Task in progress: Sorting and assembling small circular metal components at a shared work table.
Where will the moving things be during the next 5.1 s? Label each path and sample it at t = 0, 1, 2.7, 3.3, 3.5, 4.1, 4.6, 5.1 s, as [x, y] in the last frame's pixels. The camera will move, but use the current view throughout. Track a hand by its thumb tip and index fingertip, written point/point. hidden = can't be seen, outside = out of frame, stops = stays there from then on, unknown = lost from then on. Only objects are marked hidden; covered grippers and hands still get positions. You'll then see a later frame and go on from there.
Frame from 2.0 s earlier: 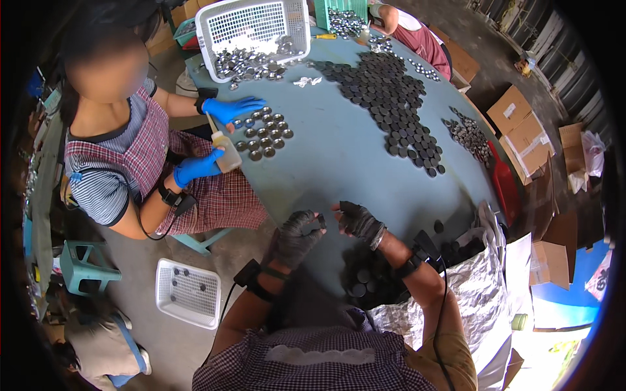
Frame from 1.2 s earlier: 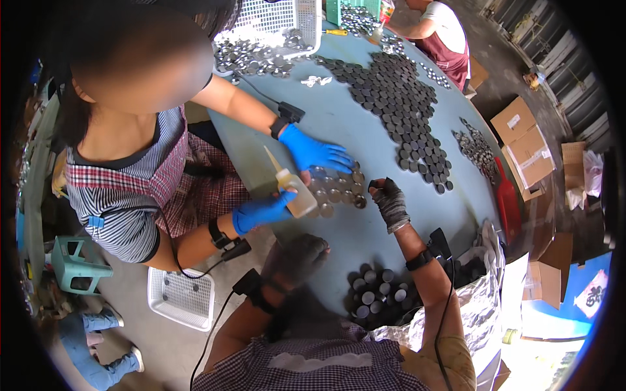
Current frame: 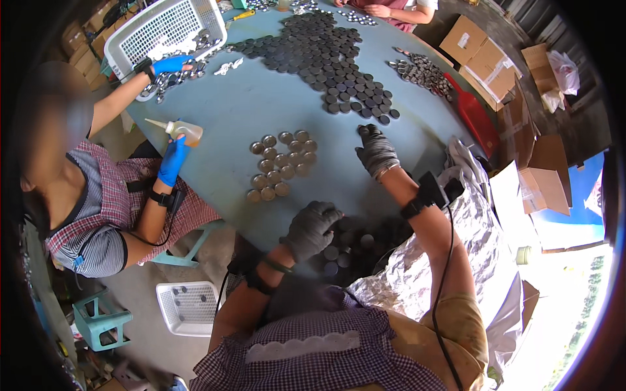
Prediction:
black round disc: [364, 130] [383, 124] stops
black round disc: hidden [320, 224] [320, 154] [377, 137] stops
black round disc: hidden hidden hidden hidden hidden [316, 229] [310, 220] [323, 157]
left hand: [331, 227]/[339, 212] [317, 235]/[313, 213] [297, 220]/[293, 208] [319, 248]/[326, 228] [321, 244]/[324, 224] [314, 240]/[308, 215] [311, 230]/[298, 204] [301, 223]/[287, 202]
right hand: [359, 150]/[360, 132] [323, 217]/[318, 211] [322, 168]/[320, 159] [359, 180]/[364, 161] [349, 196]/[349, 183] [323, 224]/[310, 219] [329, 215]/[321, 201] [311, 173]/[314, 162]

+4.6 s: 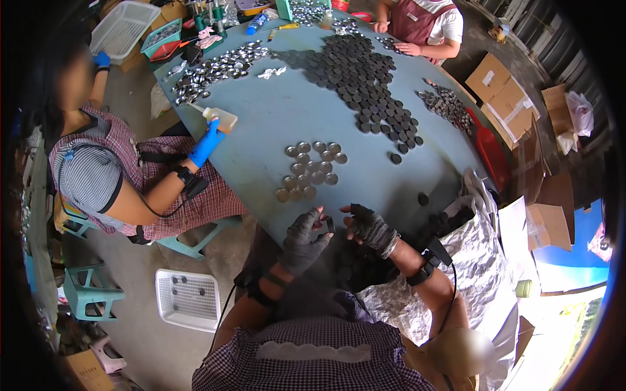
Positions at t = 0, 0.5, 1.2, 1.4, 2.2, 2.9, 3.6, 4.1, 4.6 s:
black round disc: [330, 225] [346, 170] [394, 166] stops
black round disc: hidden hidden hidden [349, 229] [325, 217] [375, 172] [390, 174] stops
black round disc: hidden hidden hidden hidden hidden hidden [360, 219] [341, 219] [334, 211]
left hand: [329, 234]/[321, 208] [320, 227]/[311, 205] [342, 243]/[356, 229] [346, 240]/[349, 223] [324, 228]/[317, 213] [322, 230]/[321, 218] [356, 228]/[361, 206] [340, 228]/[334, 203] [333, 222]/[326, 198]
right hand: [347, 223]/[340, 210] [333, 183]/[337, 173] [374, 197]/[379, 181] [362, 213]/[362, 199] [324, 221]/[322, 212] [371, 185]/[370, 174] [360, 219]/[357, 213] [349, 215]/[341, 204] [343, 212]/[338, 206]

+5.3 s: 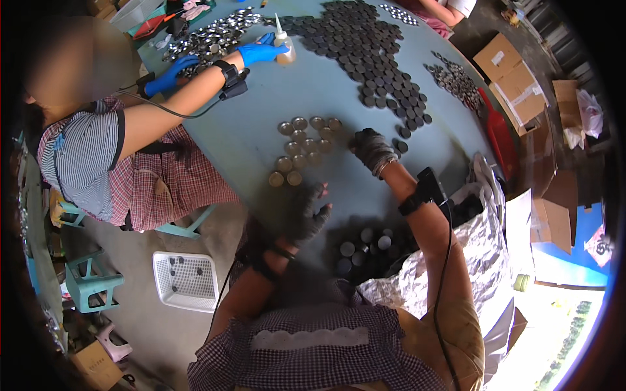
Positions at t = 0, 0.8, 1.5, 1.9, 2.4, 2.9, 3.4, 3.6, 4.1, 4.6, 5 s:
black round disc: [355, 143] hidden hidden hidden [394, 137] stops
black round disc: hidden hidden hidden [380, 219] [350, 215] [323, 152] [373, 150] [392, 149] stops
black round disc: hidden hidden hidden hidden hidden hidden hidden [341, 266] [346, 243] [323, 232] [328, 183]
left hand: [329, 205]/[325, 185] [335, 239]/[337, 215] [389, 229]/[389, 191] [364, 228]/[369, 193] [344, 225]/[342, 195] [305, 221]/[296, 198] [319, 249]/[323, 227] [334, 266]/[343, 245] [336, 242]/[334, 216] [322, 232]/[311, 206] [315, 214]/[302, 190]
right hand: [354, 148]/[354, 145] [344, 211]/[349, 196] [391, 215]/[390, 203] [385, 217]/[400, 185] [357, 223]/[352, 210] [316, 165]/[318, 155] [368, 161]/[365, 153] [370, 176]/[374, 160] [346, 231]/[338, 224] [342, 219]/[335, 204] [323, 193]/[324, 187]

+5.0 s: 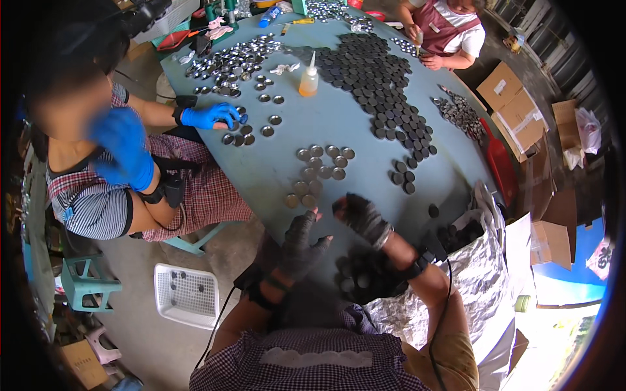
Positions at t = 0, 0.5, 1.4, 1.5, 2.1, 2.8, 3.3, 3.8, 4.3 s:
black round disc: [339, 207] [343, 180] [388, 183] [388, 183] [388, 183] hidden hidden hidden hidden
black round disc: hidden hidden [345, 255] [346, 254] [338, 251] [354, 179] [358, 155] [385, 179] [385, 179]
left hand: [326, 237]/[315, 213] [321, 236]/[317, 218] [345, 260]/[345, 237] [345, 259]/[346, 237] [336, 257]/[328, 232] [328, 238]/[322, 218] [328, 238]/[324, 220] [335, 282]/[346, 264] [345, 286]/[351, 265]
right hand: [333, 217]/[334, 212] [340, 187]/[341, 181] [349, 253]/[344, 244] [349, 253]/[343, 244] [355, 240]/[347, 226] [353, 177]/[355, 177] [360, 158]/[358, 155] [369, 216]/[371, 213] [368, 215]/[368, 210]

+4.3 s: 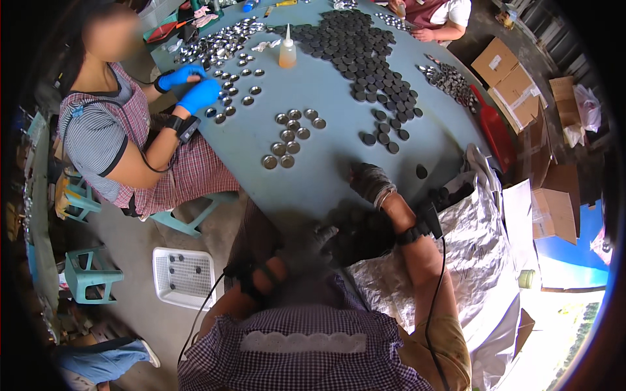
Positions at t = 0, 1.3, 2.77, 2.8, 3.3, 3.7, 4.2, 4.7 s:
black round disc: hidden [312, 203] [370, 141] [370, 141] [370, 141] [370, 141] hidden hidden
black round disc: hidden hidden hidden hidden [309, 213] [312, 203] [315, 114] [350, 124]
left hand: [329, 251]/[335, 227] [312, 214]/[305, 195] [335, 266]/[338, 248] [336, 263]/[340, 246] [311, 225]/[304, 206] [312, 214]/[305, 196] [308, 199]/[302, 183] [312, 206]/[313, 189]
right hand: [352, 178]/[353, 172] [318, 209]/[314, 199] [349, 176]/[349, 169] [351, 174]/[350, 169] [324, 209]/[316, 183] [322, 204]/[317, 190] [314, 121]/[316, 115] [350, 136]/[350, 124]

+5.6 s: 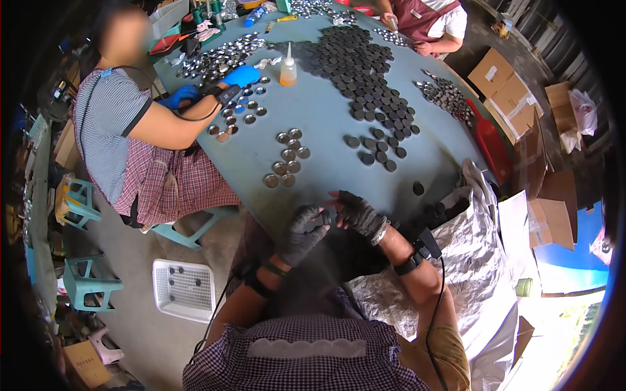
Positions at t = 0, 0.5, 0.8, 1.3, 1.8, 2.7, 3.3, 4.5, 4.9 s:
black round disc: [330, 214] [348, 211] [348, 209] [338, 210] [332, 206] [324, 182] [347, 146] [358, 151] [358, 151]
left hand: [325, 226]/[322, 212] [320, 219]/[320, 206] [338, 218]/[340, 200] [344, 220]/[341, 205] [333, 216]/[328, 194] [318, 208]/[309, 188] [313, 208]/[307, 192] [340, 220]/[334, 193] [331, 217]/[324, 191]
right hand: [336, 205]/[329, 195] [355, 185]/[348, 190] [384, 174]/[380, 174] [359, 185]/[355, 184] [341, 200]/[332, 198] [322, 199]/[321, 189] [346, 151]/[345, 148] [349, 206]/[336, 197] [348, 212]/[343, 196]

